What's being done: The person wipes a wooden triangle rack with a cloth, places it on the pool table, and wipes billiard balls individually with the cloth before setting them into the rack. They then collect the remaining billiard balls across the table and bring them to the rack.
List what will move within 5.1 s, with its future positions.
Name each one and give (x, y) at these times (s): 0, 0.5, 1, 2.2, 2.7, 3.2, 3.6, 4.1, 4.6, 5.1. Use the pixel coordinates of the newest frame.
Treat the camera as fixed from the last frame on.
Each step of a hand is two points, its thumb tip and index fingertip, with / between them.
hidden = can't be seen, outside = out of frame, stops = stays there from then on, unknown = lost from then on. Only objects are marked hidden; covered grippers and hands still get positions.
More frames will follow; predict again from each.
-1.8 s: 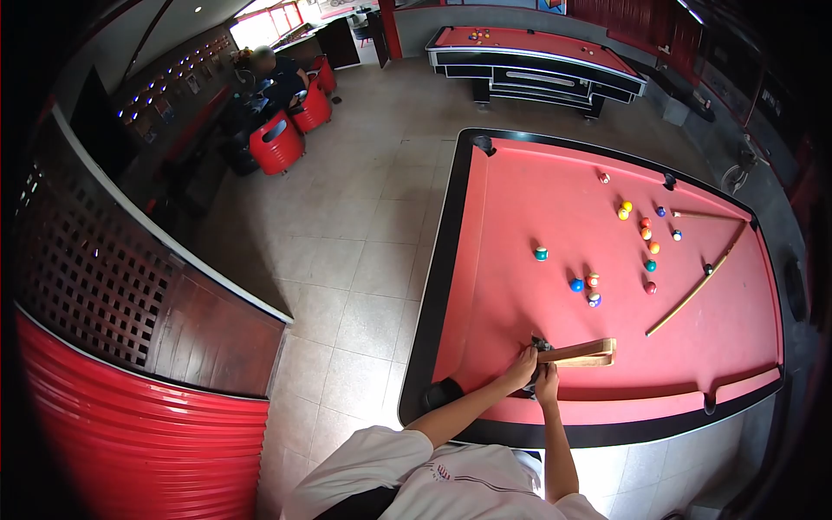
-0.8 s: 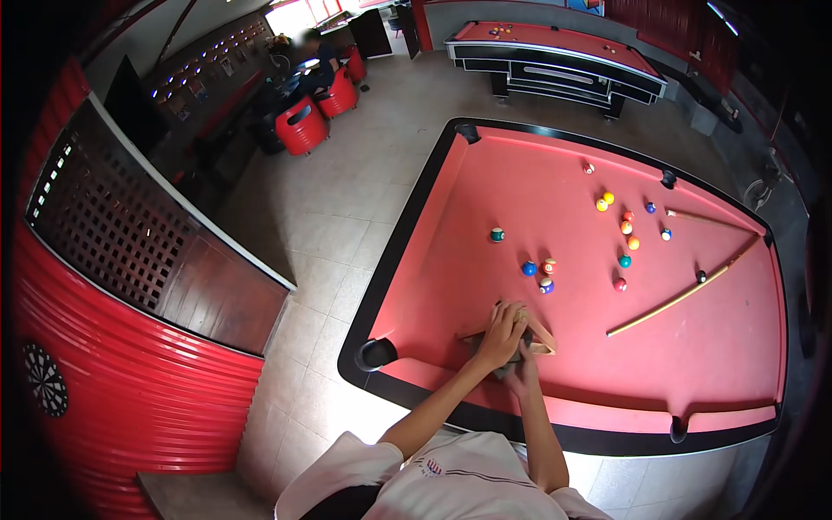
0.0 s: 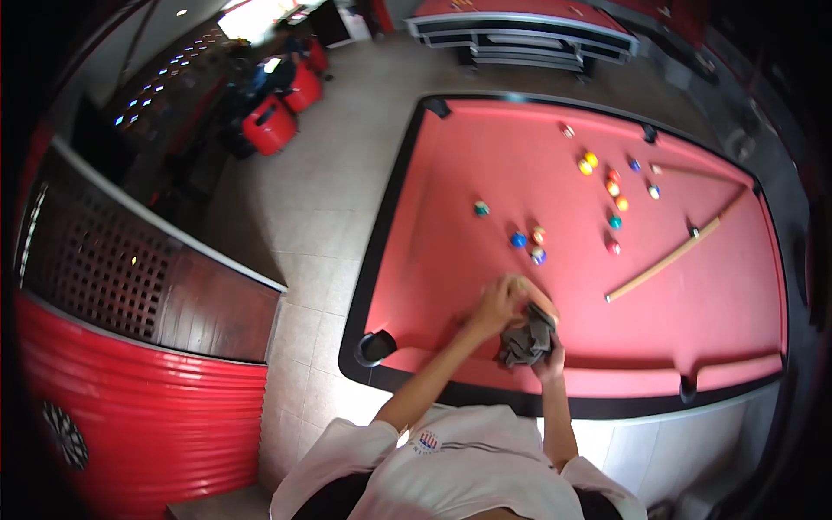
wooden triangle rack: (523, 302) (469, 295) (466, 296) (505, 295) (505, 295) (510, 299) (514, 306) stops
grey cloth: (526, 338) (572, 341) (568, 344) (568, 344) (548, 345) (450, 309) (426, 310) (450, 315) (462, 306) (411, 271)
purple striped billiard ball: (537, 255) (537, 255) (537, 255) (515, 326) (499, 367) (439, 338) (422, 339) (442, 340) (423, 326) (358, 255)
left hand: (520, 288)/(515, 278) (443, 236)/(448, 244) (447, 280)/(434, 259) (531, 328)/(527, 320) (507, 349)/(511, 347) (439, 316)/(442, 315) (415, 316)/(418, 316) (434, 317)/(438, 317) (417, 301)/(418, 305) (345, 224)/(352, 228)
right hand: (552, 331)/(541, 322) (595, 333)/(589, 328) (580, 297)/(596, 287) (564, 314)/(567, 303) (555, 348)/(556, 335) (522, 330)/(514, 315) (527, 339)/(526, 332) (465, 327)/(469, 322) (484, 313)/(486, 310) (508, 357)/(517, 351)

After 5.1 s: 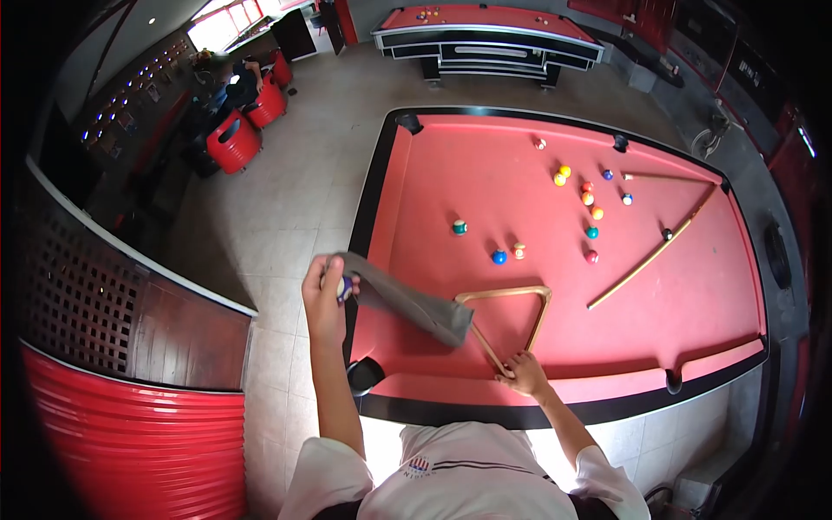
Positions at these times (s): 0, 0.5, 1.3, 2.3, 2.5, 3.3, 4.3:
grey cloth: (411, 304) (388, 296) (403, 343) (470, 392) (481, 393) (474, 365) (471, 384)
purple striped billiard ball: (345, 286) (367, 285) (298, 281) hidden hidden hidden (458, 344)
left hand: (339, 259)/(346, 263) (395, 276)/(396, 274) (332, 273)/(332, 272) (463, 382)/(457, 341) (482, 388)/(490, 361) (447, 347)/(445, 336) (464, 346)/(460, 339)
right hand: (500, 375)/(509, 368) (495, 356)/(503, 338) (469, 337)/(455, 344) (467, 366)/(455, 365) (464, 353)/(453, 352) (465, 344)/(453, 343) (471, 357)/(462, 351)

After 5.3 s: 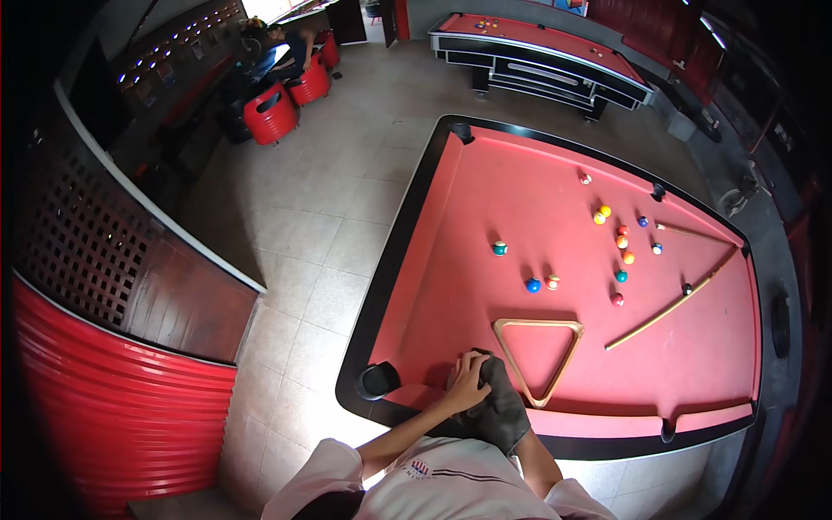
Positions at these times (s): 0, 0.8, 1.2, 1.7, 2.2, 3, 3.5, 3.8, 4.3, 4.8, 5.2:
grey cloth: (494, 400) (499, 414) (487, 410) (495, 411) (588, 426) (573, 381) (577, 373) (577, 373) (575, 373) (582, 366) (566, 373)
purple striped billiard ball: hidden (493, 381) (469, 379) (483, 383) (512, 334) (492, 365) stops
solid blue billiard ball: (533, 285) (533, 285) (533, 285) (533, 285) (533, 285) (533, 285) (533, 285) (533, 286) (489, 342) (508, 375) hidden
left hand: (488, 385)/(487, 356) (493, 395)/(497, 368) (477, 392)/(477, 372) (487, 393)/(491, 374) (516, 339)/(521, 326) (503, 365)/(496, 353) (542, 301)/(543, 280) (533, 292)/(535, 278) (490, 328)/(493, 331) (515, 372)/(518, 368) (537, 368)/(549, 375)
right hand: (494, 371)/(484, 362) (501, 383)/(491, 372) (466, 397)/(480, 372) (479, 402)/(500, 375) (601, 417)/(608, 395) (597, 347)/(607, 334) (574, 384)/(589, 367) (568, 399)/(573, 393) (557, 409)/(572, 391) (600, 383)/(600, 383) (547, 389)/(547, 382)

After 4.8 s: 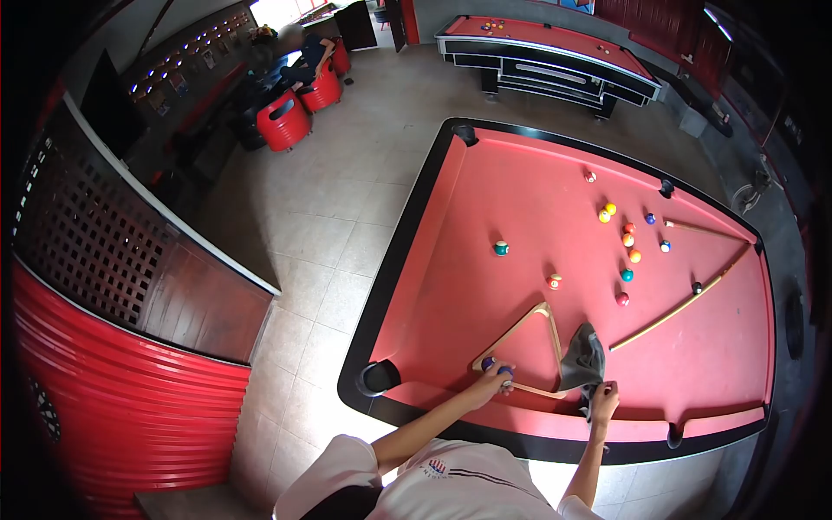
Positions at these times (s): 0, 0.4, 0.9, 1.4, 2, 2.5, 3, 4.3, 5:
grey cloth: (582, 367) (561, 373) (554, 375) (551, 372) (526, 380) (546, 384) (522, 382) (512, 385) (531, 368)
solid blue billiard ball: (504, 374) hidden hidden hidden (571, 420) hidden hidden hidden hidden
left hand: (511, 371)/(515, 368) (535, 368)/(547, 376) (541, 371)/(554, 378) (533, 370)/(538, 358) (562, 434)/(572, 434) (538, 378)/(551, 359) (528, 385)/(534, 353) (533, 381)/(536, 353) (542, 426)/(568, 401)
right hand: (600, 385)/(601, 385) (538, 389)/(538, 381) (545, 386)/(566, 360) (549, 378)/(549, 366) (537, 384)/(532, 377) (544, 368)/(538, 360) (541, 362)/(529, 353) (540, 364)/(531, 355) (563, 360)/(539, 356)

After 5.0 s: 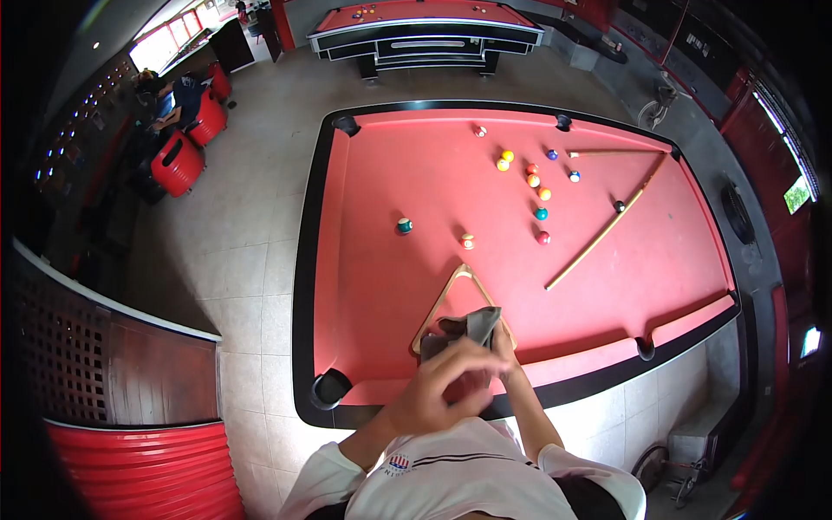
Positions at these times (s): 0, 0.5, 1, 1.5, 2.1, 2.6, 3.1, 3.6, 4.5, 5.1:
grey cloth: (465, 333) (460, 343) (463, 343) (466, 342) (458, 346) (457, 339) (456, 346) (508, 358) (471, 367) (465, 367)
left hand: (481, 391)/(495, 360) outside unknown

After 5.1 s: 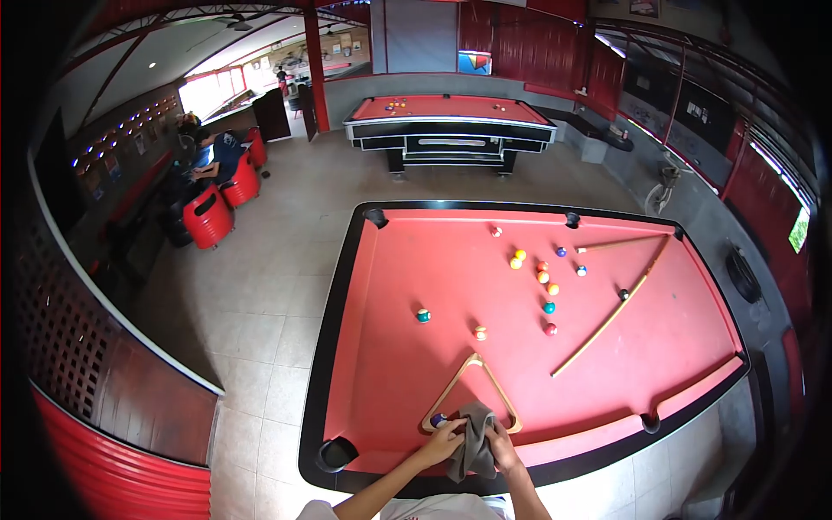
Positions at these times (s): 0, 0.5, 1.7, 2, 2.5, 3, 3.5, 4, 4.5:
grey cloth: (472, 441) (470, 438) (463, 425) (467, 435) (468, 444) (472, 446) (523, 434) (574, 430) (576, 415)
solid blue billiard ball: hidden hidden hidden hidden hidden (456, 434) (421, 399) (461, 419) (461, 418)
left hand: (465, 437)/(467, 422) (469, 422)/(471, 420) (460, 412)/(464, 412) (464, 430)/(470, 415) (459, 437)/(467, 424) (460, 444)/(461, 422) (432, 401)/(426, 393) (461, 426)/(464, 413) (475, 381)/(474, 370)
right hand: (484, 425)/(475, 421) (478, 420)/(478, 416) (478, 408)/(461, 409) (475, 416)/(459, 418) (472, 428)/(465, 417) (478, 427)/(468, 426) (544, 420)/(550, 406) (568, 414)/(564, 405) (581, 400)/(573, 394)

